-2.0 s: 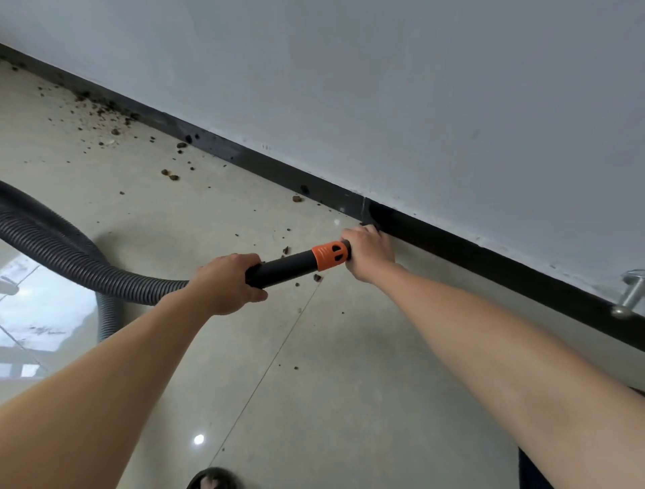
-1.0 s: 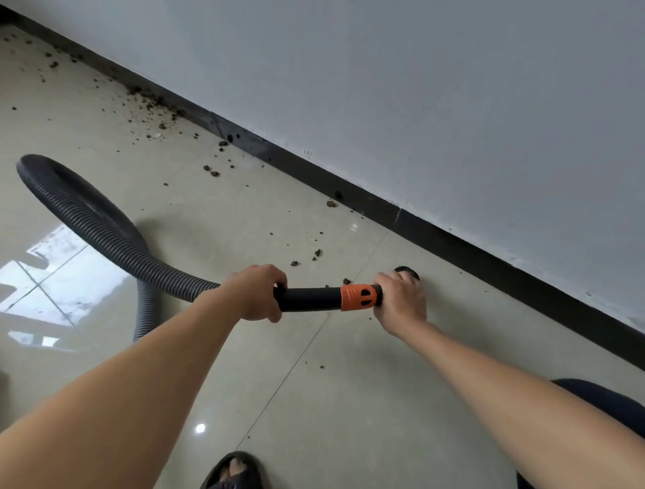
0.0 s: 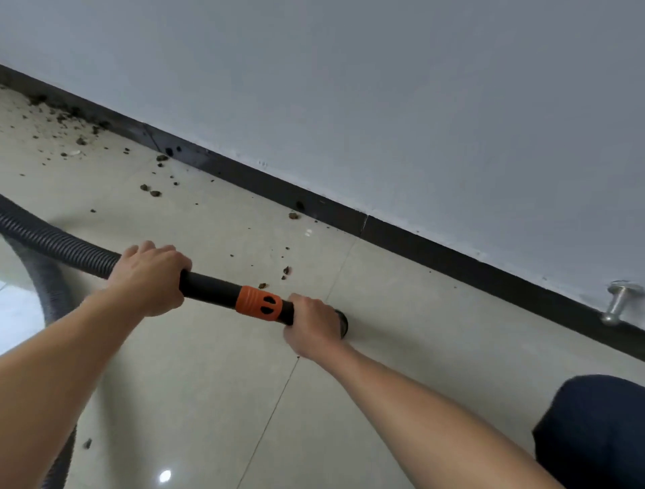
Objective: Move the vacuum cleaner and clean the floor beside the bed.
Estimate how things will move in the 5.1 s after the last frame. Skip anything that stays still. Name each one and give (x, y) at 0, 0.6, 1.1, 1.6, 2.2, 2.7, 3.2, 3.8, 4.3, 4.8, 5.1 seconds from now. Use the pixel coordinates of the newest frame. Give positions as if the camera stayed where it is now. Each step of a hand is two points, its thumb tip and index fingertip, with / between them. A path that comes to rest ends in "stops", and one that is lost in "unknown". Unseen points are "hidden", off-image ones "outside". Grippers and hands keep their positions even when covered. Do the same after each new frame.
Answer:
black and orange vacuum wand with hose: (237, 296) (374, 267) (216, 308) (150, 285) (171, 270) (178, 316) (115, 276) (140, 225) (169, 221) (207, 221) (234, 233)
left hand: (175, 279)/(187, 278) (328, 279)/(329, 267) (141, 325)/(163, 304) (73, 293)/(89, 280) (108, 256)/(117, 251) (125, 295)/(135, 292) (38, 283)/(48, 278) (76, 226)/(78, 214) (106, 225)/(104, 219) (152, 231)/(151, 225) (177, 233)/(178, 226)
right hand: (292, 323)/(287, 316) (419, 281)/(414, 268) (268, 337)/(267, 321) (212, 291)/(209, 283) (222, 286)/(226, 276) (231, 341)/(235, 331) (180, 276)/(179, 268) (196, 242)/(197, 233) (221, 231)/(219, 223) (255, 222)/(251, 215) (280, 243)/(278, 233)

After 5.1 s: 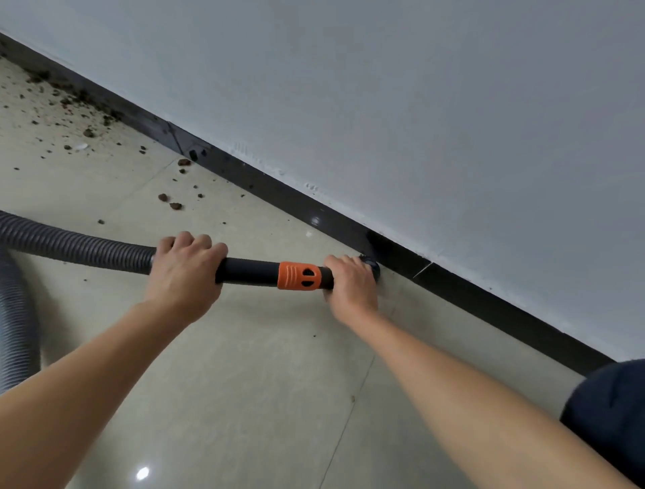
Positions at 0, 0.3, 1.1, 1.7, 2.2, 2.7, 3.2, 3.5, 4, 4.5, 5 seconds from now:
black and orange vacuum wand with hose: (278, 274) (318, 272) (208, 325) outside outside (135, 322) (155, 258) (179, 225) (115, 228) (54, 208) outside
left hand: (212, 272)/(214, 265) (260, 261)/(261, 256) (136, 303)/(144, 292) outside outside outside (14, 225)/(6, 246) (45, 195)/(36, 217) outside outside outside
right hand: (328, 286)/(327, 275) (361, 289)/(360, 280) (267, 346)/(269, 338) outside outside (194, 366)/(191, 365) (222, 256)/(216, 250) (237, 229)/(232, 217) (181, 223)/(175, 210) (133, 204)/(120, 200) (47, 291)/(40, 279)

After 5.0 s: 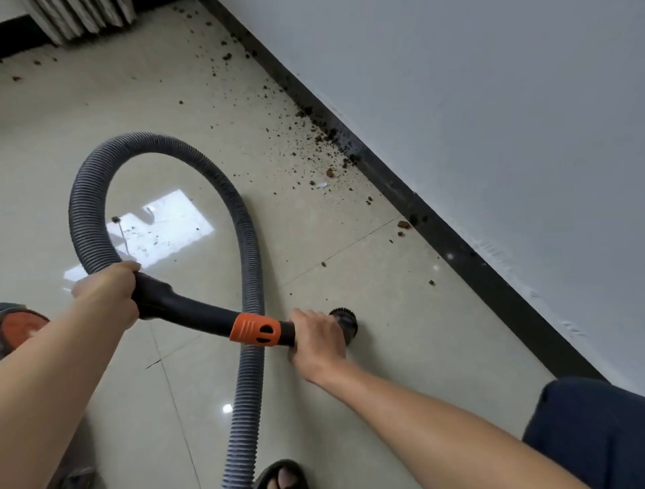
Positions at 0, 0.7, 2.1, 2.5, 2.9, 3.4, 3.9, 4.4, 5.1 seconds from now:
black and orange vacuum wand with hose: (231, 324) (185, 260) (351, 246) (365, 247) (327, 232) (348, 247) (318, 275) hidden hidden
left hand: (116, 262)/(110, 283) (130, 238)/(121, 252) (285, 205)/(279, 215) (307, 199)/(301, 211) (263, 205)/(257, 217) (285, 206)/(278, 219) (256, 180)/(245, 198) outside unknown
right hand: (293, 340)/(291, 328) (243, 270)/(239, 259) (395, 260)/(390, 254) (412, 267)/(410, 260) (372, 238)/(366, 230) (394, 261)/(391, 255) (341, 313)/(352, 306) unknown

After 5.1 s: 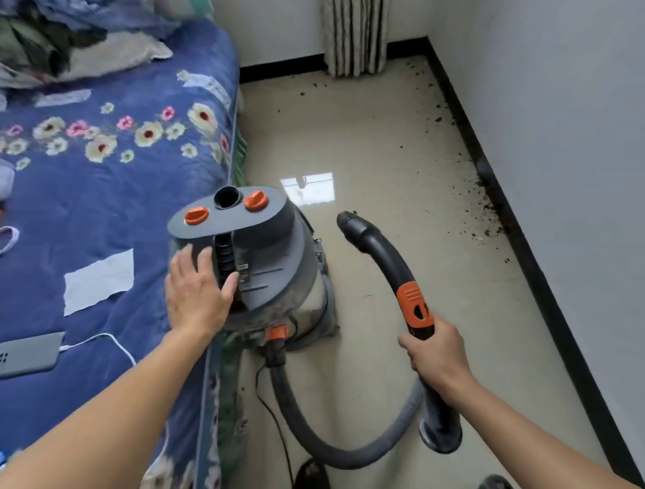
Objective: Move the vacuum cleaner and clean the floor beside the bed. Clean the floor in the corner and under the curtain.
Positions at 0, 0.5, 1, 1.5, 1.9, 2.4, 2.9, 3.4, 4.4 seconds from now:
black and orange vacuum wand with hose: (405, 283) (368, 252) (412, 191) (461, 166) (504, 156) (570, 30) outside outside (452, 13)
grey canister vacuum cleaner: (257, 270) (251, 264) (259, 276) (279, 289) (271, 264) stops
left hand: (231, 274)/(203, 253) (243, 240)/(228, 216) (252, 248)/(230, 237) (286, 257)/(258, 251) (382, 166)/(363, 145) (493, 70)/(469, 58) outside/(521, 20) outside outside
right hand: (406, 342)/(419, 343) (366, 299)/(376, 302) (425, 229)/(439, 225) (480, 203)/(495, 196) (545, 185)/(551, 170) (600, 60)/(610, 52) outside/(554, 8) (496, 34)/outside (459, 63)/(471, 65)

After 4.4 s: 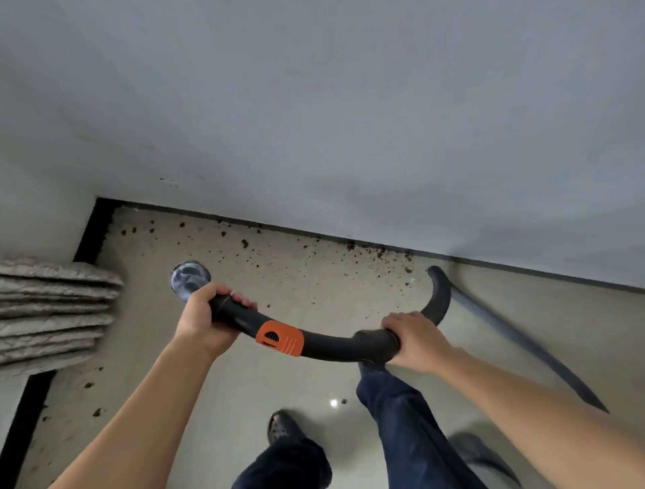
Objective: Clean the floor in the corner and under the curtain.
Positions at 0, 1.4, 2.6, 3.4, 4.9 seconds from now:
black and orange vacuum wand with hose: (299, 343) (408, 333) (454, 336) (457, 319) (427, 309)
left hand: (237, 292)/(228, 293) (414, 308)/(413, 306) (452, 315)/(450, 313) (465, 300)/(461, 296) (438, 295)/(436, 296)
right hand: (377, 356)/(386, 340) (442, 402)/(453, 397) (443, 336)/(445, 338) (440, 327)/(444, 329) (410, 315)/(411, 316)

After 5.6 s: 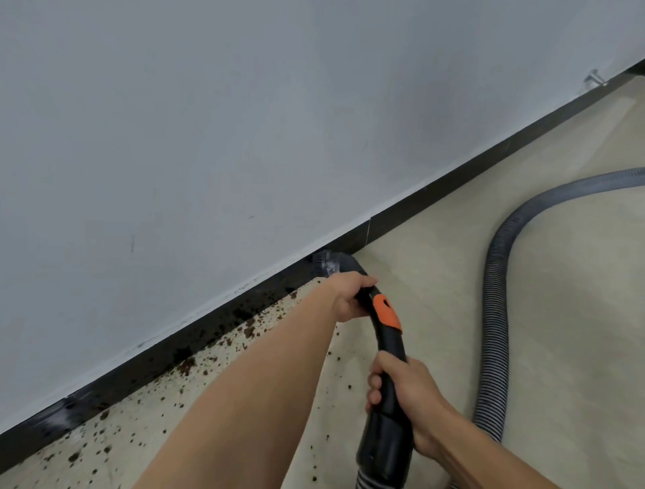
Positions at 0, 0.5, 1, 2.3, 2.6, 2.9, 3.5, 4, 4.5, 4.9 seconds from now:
black and orange vacuum wand with hose: (389, 332) (380, 341) (389, 325) (326, 396) (434, 354) (439, 289) (381, 302) (423, 367) (415, 381) (373, 387)
left hand: (378, 286)/(377, 292) (361, 286)/(361, 300) (312, 343)/(316, 345) outside outside/(404, 445) (416, 372)/(391, 346) (356, 419)/(349, 391) outside outside outside
right hand: (368, 375)/(375, 375) (360, 390)/(365, 388) (371, 365)/(375, 364) (303, 413)/(315, 403) (416, 327)/(422, 340) (426, 265)/(428, 277) (362, 290)/(368, 287) (398, 354)/(405, 350) (391, 362)/(401, 360) (347, 378)/(354, 372)

